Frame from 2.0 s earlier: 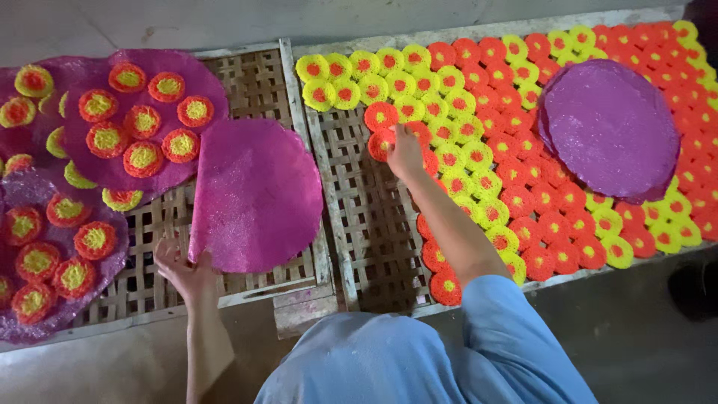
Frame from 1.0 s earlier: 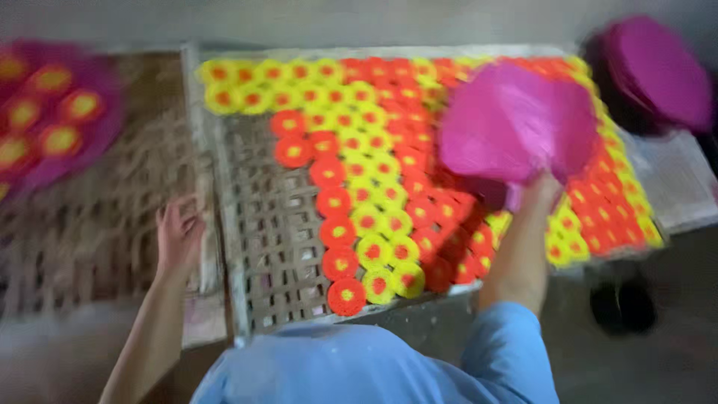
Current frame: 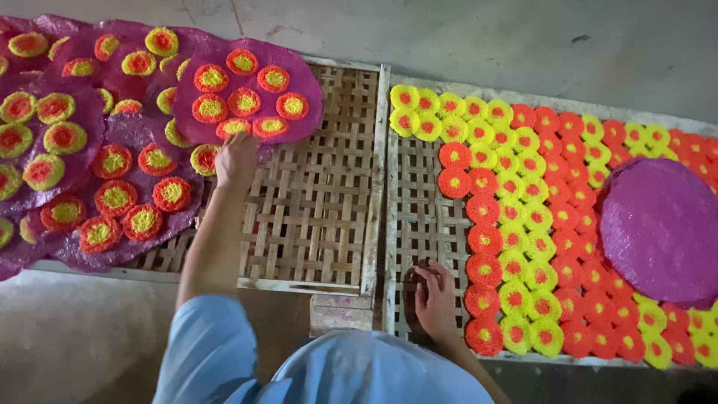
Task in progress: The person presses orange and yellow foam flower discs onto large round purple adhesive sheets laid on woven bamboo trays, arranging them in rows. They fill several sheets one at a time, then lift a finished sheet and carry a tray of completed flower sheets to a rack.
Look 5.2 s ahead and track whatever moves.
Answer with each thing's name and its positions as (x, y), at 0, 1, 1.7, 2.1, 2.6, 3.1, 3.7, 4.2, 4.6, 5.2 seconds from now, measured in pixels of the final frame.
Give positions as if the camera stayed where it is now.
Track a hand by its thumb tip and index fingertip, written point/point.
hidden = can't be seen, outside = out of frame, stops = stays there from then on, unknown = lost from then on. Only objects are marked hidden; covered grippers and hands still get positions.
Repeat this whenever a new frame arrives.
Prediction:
round purple sheet: (247, 95) (297, 187) stops
orange disc with yellow center: (274, 79) (399, 209) (449, 213) (454, 219) stops
orange disc with yellow center: (292, 107) (320, 210) (321, 212) (416, 250) (452, 246) (455, 252) stops
orange disc with yellow center: (269, 127) (285, 223) (285, 223) (285, 223) (282, 222) (400, 273) (450, 282) stops
orange disc with yellow center: (243, 102) (281, 184) (281, 184) (281, 184) (281, 184) (281, 184) (289, 188) (430, 321) (455, 315) (454, 314)
orange disc with yellow center: (242, 63) (304, 152) (304, 152) (304, 152) (304, 152) (304, 152) (304, 152) (304, 152) (298, 155) (424, 303)
orange disc with yellow center: (233, 129) (254, 208) stops
orange disc with yellow center: (211, 79) (272, 147) stops
orange disc with yellow center: (210, 108) (245, 173) stops
left hand: (259, 148)/(260, 143) (391, 211)/(383, 188) (315, 211)/(309, 204) (320, 230)/(309, 213) (275, 217)/(266, 207) (348, 233)/(343, 216) (293, 193)/(289, 185) (323, 190)/(319, 174) (298, 147)/(285, 137) (335, 249)/(339, 229)
right hand: (420, 285)/(420, 268) (417, 200)/(401, 197) (452, 211)/(460, 195) (421, 251)/(415, 243) (462, 242)/(467, 233) (416, 268)/(410, 261) (459, 283)/(470, 266) (437, 321)/(439, 309) (458, 315)/(473, 299) (443, 307)/(442, 299)

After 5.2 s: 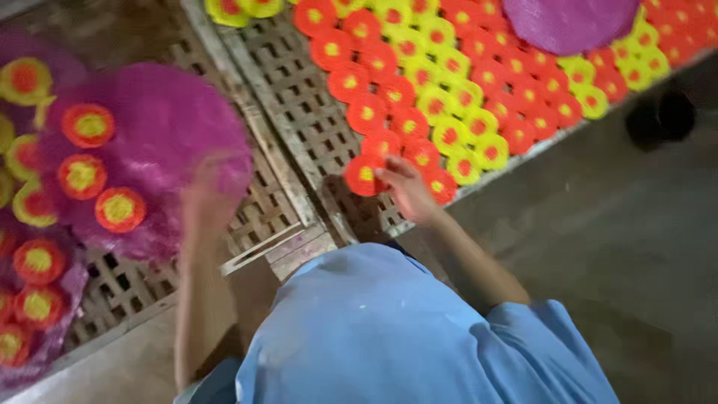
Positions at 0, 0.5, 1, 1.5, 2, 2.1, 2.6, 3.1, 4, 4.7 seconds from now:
round purple sheet: (146, 160) (146, 160) (146, 160) (146, 160) (146, 160) (146, 160) (185, 128) (169, 128) (145, 191) outside
orange disc with yellow center: (365, 175) (412, 212) (408, 201) (403, 189) stops
orange disc with yellow center: (120, 209) (118, 212) (285, 154) (274, 15) (268, 5) stops
orange disc with yellow center: (88, 125) (88, 125) (88, 125) (84, 110) (72, 82) (105, 61) (242, 27) (216, 14) (232, 16) (232, 16)
orange disc with yellow center: (82, 176) (82, 176) (82, 176) (82, 176) (82, 176) (82, 176) (82, 176) (119, 111) (296, 51) (292, 43)
left hand: (238, 182)/(227, 160) (120, 213)/(95, 209) (289, 167)/(267, 151) (102, 131)/(59, 122) (96, 91)/(61, 76) (138, 80)/(102, 52) (143, 145)/(98, 138) (110, 132)/(96, 127) (86, 236)/(64, 224) (294, 131)/(285, 123)
right hand: (383, 168)/(378, 161) (413, 214)/(418, 196) (303, 143)/(291, 145) (274, 16)/outside (230, 40)/(222, 16) (192, 47)/(189, 44) (234, 13)/outside (201, 31)/(191, 5) (301, 51)/(298, 28) outside

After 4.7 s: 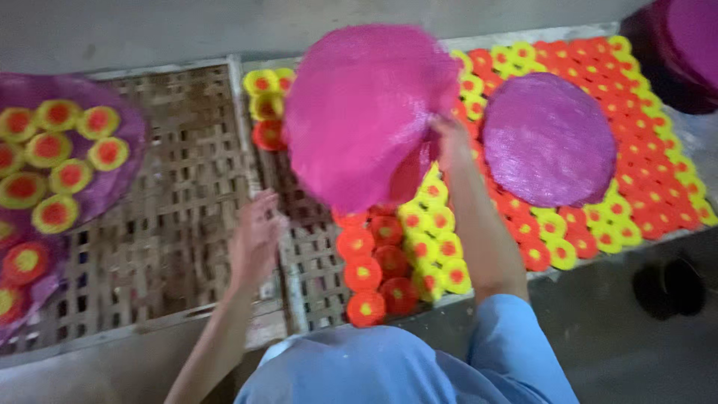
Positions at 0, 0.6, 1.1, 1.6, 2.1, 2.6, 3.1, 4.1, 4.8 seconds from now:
round purple sheet: (370, 116) (537, 124) (517, 140) stops
round purple sheet: (56, 159) (56, 159) (51, 140) (90, 161) (161, 222) stops
yellow disc with orange center: (108, 154) (108, 154) (101, 139) (149, 158) (226, 210) (284, 165) (283, 155) stops
yellow disc with orange center: (98, 122) (98, 122) (83, 108) (123, 132) (196, 182) (196, 182) (203, 185) (314, 185) (316, 188)
yellow disc with orange center: (70, 176) (70, 176) (62, 161) (110, 183) (136, 211) (165, 244) (165, 244) (183, 248) (324, 216)
yellow disc with orange center: (55, 213) (55, 213) (41, 198) (92, 238) (150, 283) (150, 283) (150, 283) (150, 283) (179, 286)
yellow disc with orange center: (48, 148) (48, 148) (32, 134) (77, 162) (148, 218) stops
yellow disc with orange center: (20, 190) (20, 190) (2, 174) (60, 206) (121, 268) stops
yellow disc with orange center: (57, 114) (50, 107) (43, 100) (86, 130) (160, 184) stops
yellow disc with orange center: (16, 123) (7, 115) outside (43, 142) (121, 198) stops
yellow disc with orange center: (7, 158) (7, 158) outside (38, 179) (110, 239) stops
left hand: (279, 223)/(275, 214) (195, 233)/(186, 228) (116, 194)/(97, 182) (148, 205)/(154, 203) (216, 211)/(207, 206) (225, 196)/(212, 182) (196, 185)/(186, 173) (185, 246)/(175, 232) (177, 293)/(180, 263)
right hand: (430, 115)/(429, 105) (588, 135)/(590, 134) (323, 258)/(317, 248) (305, 270)/(295, 263) (270, 241)/(263, 233) (279, 165)/(277, 159) (285, 146)/(289, 137) (323, 180)/(322, 161) (335, 213)/(336, 199)

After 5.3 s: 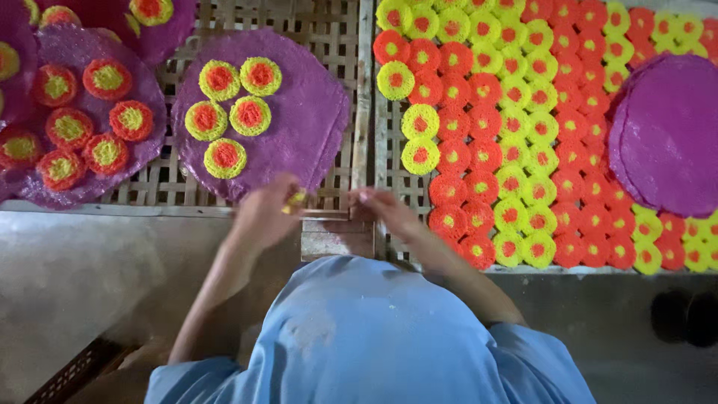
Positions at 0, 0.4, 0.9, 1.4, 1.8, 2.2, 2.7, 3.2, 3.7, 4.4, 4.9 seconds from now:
yellow disc with orange center: (294, 202) (403, 194) (412, 193) stops
yellow disc with orange center: (250, 116) (252, 117) (255, 120) (395, 232) (412, 232) (419, 230) (419, 230) (414, 225) stops
yellow disc with orange center: (226, 158) (226, 158) (226, 158) (231, 168) (224, 169) (389, 253) (413, 262) (415, 256) stops
yellow disc with orange center: (260, 76) (260, 76) (260, 76) (260, 76) (260, 76) (260, 76) (260, 76) (260, 76) (267, 78) (393, 116) (390, 117)
left hand: (304, 208)/(298, 187) (263, 122)/(241, 100) (253, 122)/(243, 109) (233, 185)/(232, 156) (222, 168)/(204, 151) (373, 267)/(376, 227) (366, 246)/(367, 226) (312, 183)/(311, 166) (266, 83)/(256, 68) (233, 84)/(194, 62) (223, 79)/(209, 77)
right hand: (364, 194)/(353, 194) (407, 194)/(409, 183) (410, 191)/(416, 173) (397, 231)/(399, 224) (417, 233)/(429, 217) (411, 226)/(390, 222) (414, 258)/(417, 244) (411, 228)/(416, 208) (341, 188)/(339, 173) (394, 115)/(401, 98) (430, 118)/(437, 113)

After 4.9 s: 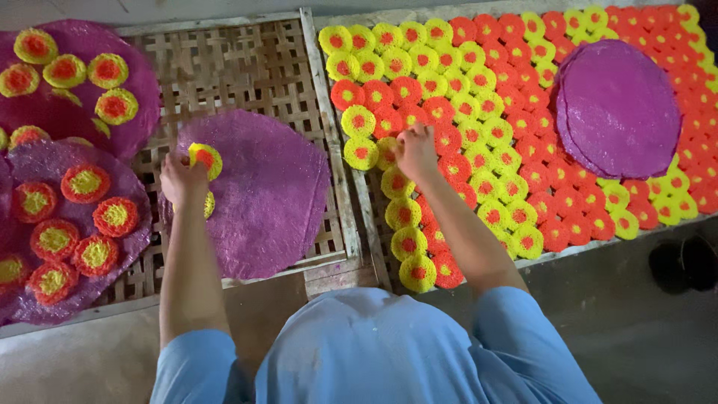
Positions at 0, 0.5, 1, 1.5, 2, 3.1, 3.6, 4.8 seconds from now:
round purple sheet: (245, 193) (245, 193) (245, 193) (245, 193) (245, 193) (245, 193) (245, 193) (265, 196)
yellow disc with orange center: (204, 160) (230, 158) (363, 187) (369, 179) stops
yellow disc with orange center: (208, 203) (208, 203) (208, 203) (200, 200) (345, 223) (379, 216) stops
left hand: (198, 153)/(185, 154) (234, 159)/(221, 154) (272, 186)/(275, 180) (202, 200)/(186, 201) (322, 246)/(302, 222) (334, 247)/(332, 226) (364, 240)/(364, 219) (304, 218)/(301, 212)
right hand: (397, 144)/(402, 139) (398, 144)/(399, 123) (363, 183)/(357, 175) (375, 179)/(377, 154) (345, 221)/(342, 208) (411, 210)/(415, 201) (402, 211)/(405, 206) (377, 206)/(382, 188)

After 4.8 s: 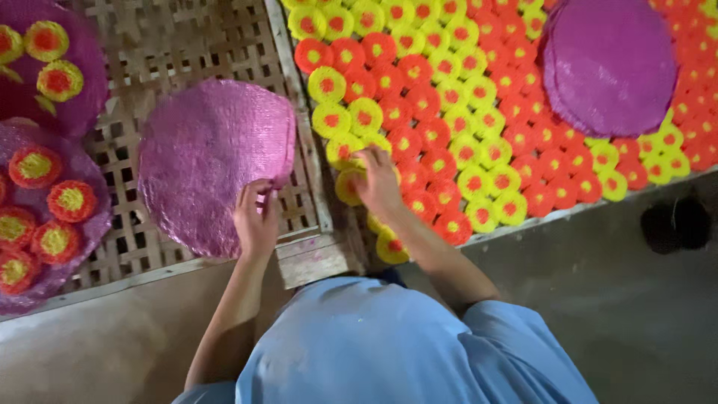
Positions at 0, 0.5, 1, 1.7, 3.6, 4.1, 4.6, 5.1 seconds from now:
round purple sheet: (217, 166) (511, 23) (627, 50) (616, 115) stops
yellow disc with orange center: (379, 221) (379, 221) (379, 221) (379, 221) (394, 215) (398, 213) (401, 206) (401, 206)
orange disc with yellow center: (55, 242) (55, 242) (55, 242) (55, 242) (55, 242) (55, 242) (367, 220) (363, 223)
orange disc with yellow center: (72, 201) (72, 201) (72, 201) (72, 201) hidden (135, 232) (287, 240) (289, 246)
left hand: (274, 191)/(271, 185) (374, 201)/(360, 183) (300, 234)/(288, 215) (47, 174)/(13, 174) unknown
right hand: (352, 175)/(356, 155) (547, 56)/(547, 33) (674, 54)/(666, 50) (321, 237)/(309, 224) (397, 228)/(405, 216) (404, 214)/(411, 199) (380, 220)/(385, 210) (370, 220)/(373, 205)

